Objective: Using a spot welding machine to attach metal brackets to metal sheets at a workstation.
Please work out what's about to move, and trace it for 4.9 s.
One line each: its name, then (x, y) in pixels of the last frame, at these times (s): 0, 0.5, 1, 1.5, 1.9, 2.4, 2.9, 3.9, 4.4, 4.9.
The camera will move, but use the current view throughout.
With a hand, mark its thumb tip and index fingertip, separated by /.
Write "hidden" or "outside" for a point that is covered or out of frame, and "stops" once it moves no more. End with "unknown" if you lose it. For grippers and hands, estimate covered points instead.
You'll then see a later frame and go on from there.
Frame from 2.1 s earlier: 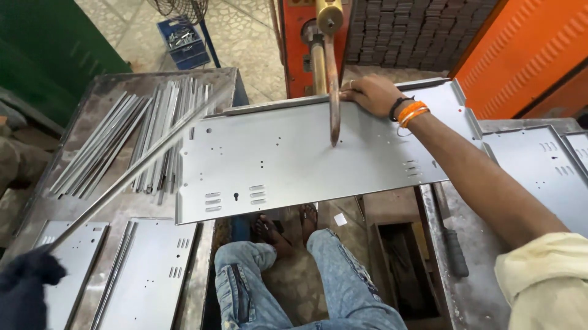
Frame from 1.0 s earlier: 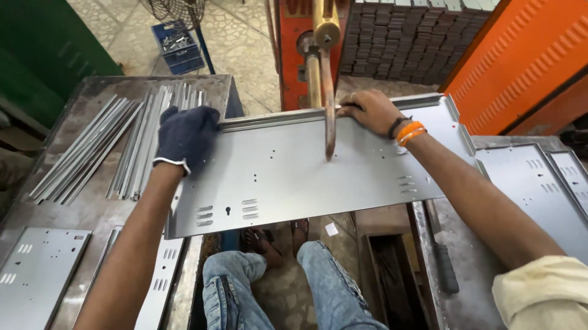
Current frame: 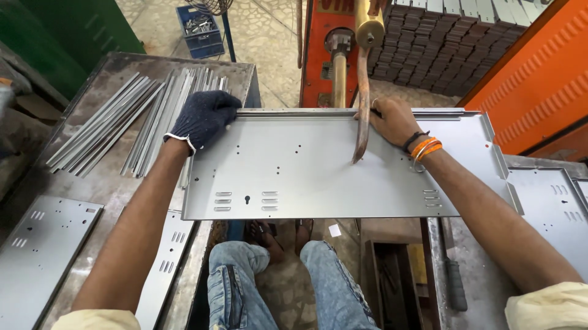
grey vented sheet metal panel: (344, 165) (342, 165) (343, 165) (343, 167) (342, 173) (355, 220) (357, 223) (422, 234) (461, 245) (457, 236)
long metal spacer bar: (344, 110) (341, 110) (342, 110) (346, 113) (345, 114) (367, 156) (370, 159) (422, 168) (447, 176) (446, 172)
thin metal bracket strip: (344, 116) (341, 115) (342, 115) (345, 117) (344, 118) (366, 160) (369, 164) (421, 173) (445, 181) (445, 177)
left hand: (234, 112)/(238, 107) (231, 114)/(234, 96) (232, 108)/(237, 97) (246, 114)/(245, 107) (241, 114)/(240, 110) (256, 152)/(257, 144) (262, 155)/(261, 148) (310, 162)/(311, 156) (336, 165)/(348, 138) (332, 161)/(339, 144)
right hand: (358, 116)/(377, 118) (357, 117)/(357, 112) (355, 117)/(357, 111) (358, 118)/(358, 115) (364, 117)/(374, 119) (375, 159)/(394, 166) (380, 166)/(394, 168) (421, 173)/(439, 176) (453, 183)/(473, 187) (457, 173)/(474, 179)

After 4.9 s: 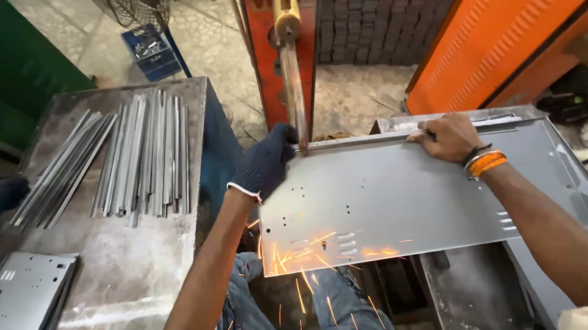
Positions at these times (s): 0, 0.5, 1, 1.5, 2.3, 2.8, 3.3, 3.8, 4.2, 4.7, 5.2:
grey vented sheet metal panel: (423, 194) (388, 202) (352, 191) (283, 212) (260, 227) (202, 243) (202, 232) (218, 221) (220, 222) (206, 238) (231, 290)
long metal spacer bar: (400, 135) (371, 137) (345, 129) (281, 144) (263, 159) (217, 166) (218, 161) (231, 155) (235, 156) (217, 167) (236, 206)
thin metal bracket strip: (400, 140) (369, 145) (347, 136) (289, 151) (294, 158) (236, 172) (241, 161) (249, 153) (253, 153) (239, 168) (260, 222)
left hand: (287, 149)/(289, 131) (251, 162)/(267, 145) (241, 150)/(241, 139) (178, 168)/(172, 164) (287, 156)/(273, 155) (236, 171)/(215, 175) (233, 169)/(215, 171) (246, 163)/(226, 169) (247, 164)/(230, 170) (233, 174)/(211, 179) (255, 216)/(231, 220)
right hand: (413, 133)/(432, 135) (379, 137)/(402, 138) (353, 132)/(368, 130) (352, 136)/(363, 137) (344, 145)/(354, 147) (342, 148)/(323, 137) (340, 147)/(318, 136) (346, 135)/(329, 129) (337, 133)/(329, 131) (330, 147)/(320, 137) (342, 177)/(338, 164)

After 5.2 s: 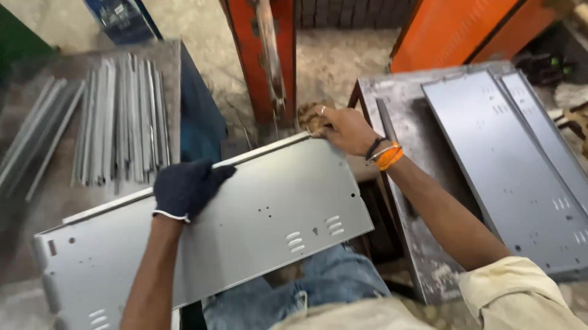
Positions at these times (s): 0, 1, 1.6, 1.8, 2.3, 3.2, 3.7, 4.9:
grey vented sheet metal panel: (207, 234) (247, 297) (148, 322) outside (114, 259) stops
grey vented sheet metal panel: (501, 170) (501, 170) (501, 170) (501, 170) (501, 170) (521, 162) (517, 150) (298, 146)
long metal spacer bar: (211, 166) (266, 234) (322, 171) (286, 196) (261, 225) (475, 185) (485, 175) (352, 112)
thin metal bracket strip: (230, 165) (192, 263) (87, 294) (54, 304) (73, 260) stops
left hand: (232, 175)/(208, 181) (263, 247)/(249, 239) (100, 298)/(102, 292) (44, 317)/(40, 314) (198, 215)/(210, 203) (406, 205)/(409, 202) (450, 205)/(450, 204) (256, 173)/(256, 162)
right hand: (316, 132)/(311, 120) (280, 237)/(279, 225) (350, 196)/(356, 198) (310, 209)/(315, 212) (295, 238)/(303, 229) (470, 189)/(482, 187) (476, 182)/(485, 181) (347, 143)/(350, 129)

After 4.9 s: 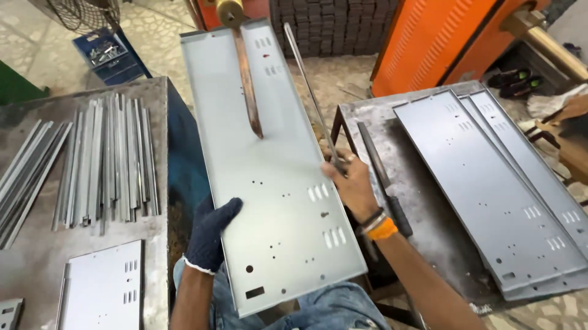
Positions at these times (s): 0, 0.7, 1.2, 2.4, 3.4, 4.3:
grey vented sheet metal panel: (271, 174) (253, 153) (255, 142) (248, 130) (260, 146) (259, 139)
long metal spacer bar: (326, 138) (289, 110) (232, 93) (262, 79) (254, 88) (244, 89)
thin metal bracket strip: hidden hidden hidden (126, 159) hidden (246, 96)
left hand: (236, 201)/(237, 190) (172, 164)/(155, 125) (126, 127)/(134, 115) (143, 209)/(140, 210) unknown
right hand: (323, 167)/(326, 154) (293, 113)/(299, 106) (256, 85)/(268, 82) (271, 80)/(286, 81) (260, 86)/(267, 84) (266, 88)/(266, 82)

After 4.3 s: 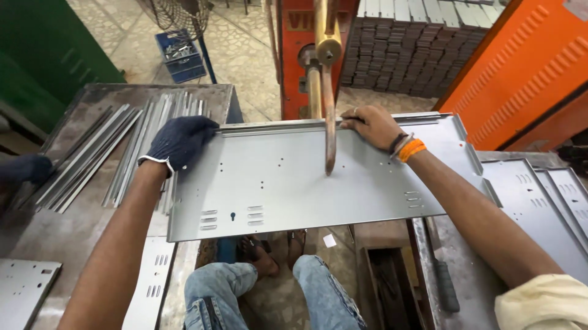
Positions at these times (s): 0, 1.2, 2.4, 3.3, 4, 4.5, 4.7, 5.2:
grey vented sheet metal panel: (326, 176) (328, 172) (326, 222) (383, 229) (424, 227) (436, 222) (426, 227) (301, 235)
long metal spacer bar: (322, 121) (319, 117) (333, 155) (382, 163) (410, 159) (415, 158) (409, 158) (308, 165)
thin metal bracket strip: (322, 128) (320, 124) (332, 161) (381, 168) (409, 165) (414, 163) (408, 164) (307, 170)
left hand: (213, 131)/(213, 127) (208, 131)/(207, 128) (216, 178)/(215, 170) (273, 174)/(268, 169) (293, 156)/(285, 124) (299, 151)/(297, 128) (298, 156)/(302, 146) (200, 182)/(193, 170)
right hand: (343, 125)/(343, 118) (342, 120)/(349, 119) (339, 161)/(354, 162) (387, 167)/(404, 168) (408, 162)/(439, 168) (420, 161)/(447, 165) (410, 162)/(439, 168) (380, 163)/(384, 158)

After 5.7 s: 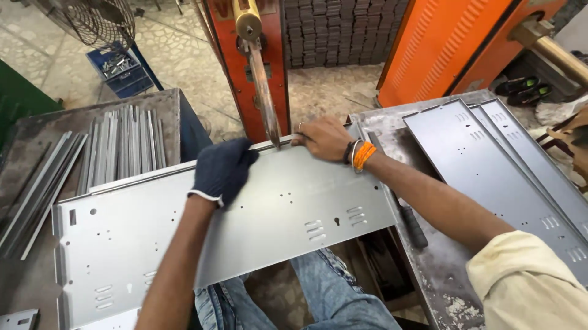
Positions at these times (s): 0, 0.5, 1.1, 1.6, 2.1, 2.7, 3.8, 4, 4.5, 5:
grey vented sheet metal panel: (225, 225) (232, 230) (183, 247) (181, 244) (209, 281) outside (317, 310) (291, 321) outside outside
long metal spacer bar: (193, 165) (193, 173) (146, 190) (144, 191) (223, 206) (293, 267) (309, 267) (298, 269) (316, 246) (353, 220)
thin metal bracket strip: (193, 171) (193, 178) (224, 162) (220, 165) (235, 206) (230, 309) outside outside outside outside
left hand: (255, 159)/(248, 150) (265, 160)/(251, 160) (222, 170)/(209, 172) (218, 174)/(204, 178) (237, 214)/(220, 219) (303, 280)/(284, 276) (283, 299)/(271, 292) (266, 296)/(255, 291) (239, 304)/(233, 300) outside
right hand: (295, 140)/(307, 142) (297, 149)/(307, 149) (312, 137)/(290, 129) (316, 141)/(299, 123) (312, 174)/(298, 158) (342, 267)/(331, 242) (317, 274)/(316, 253) (315, 269)/(309, 253) (341, 241)/(341, 227) (378, 235)/(385, 235)

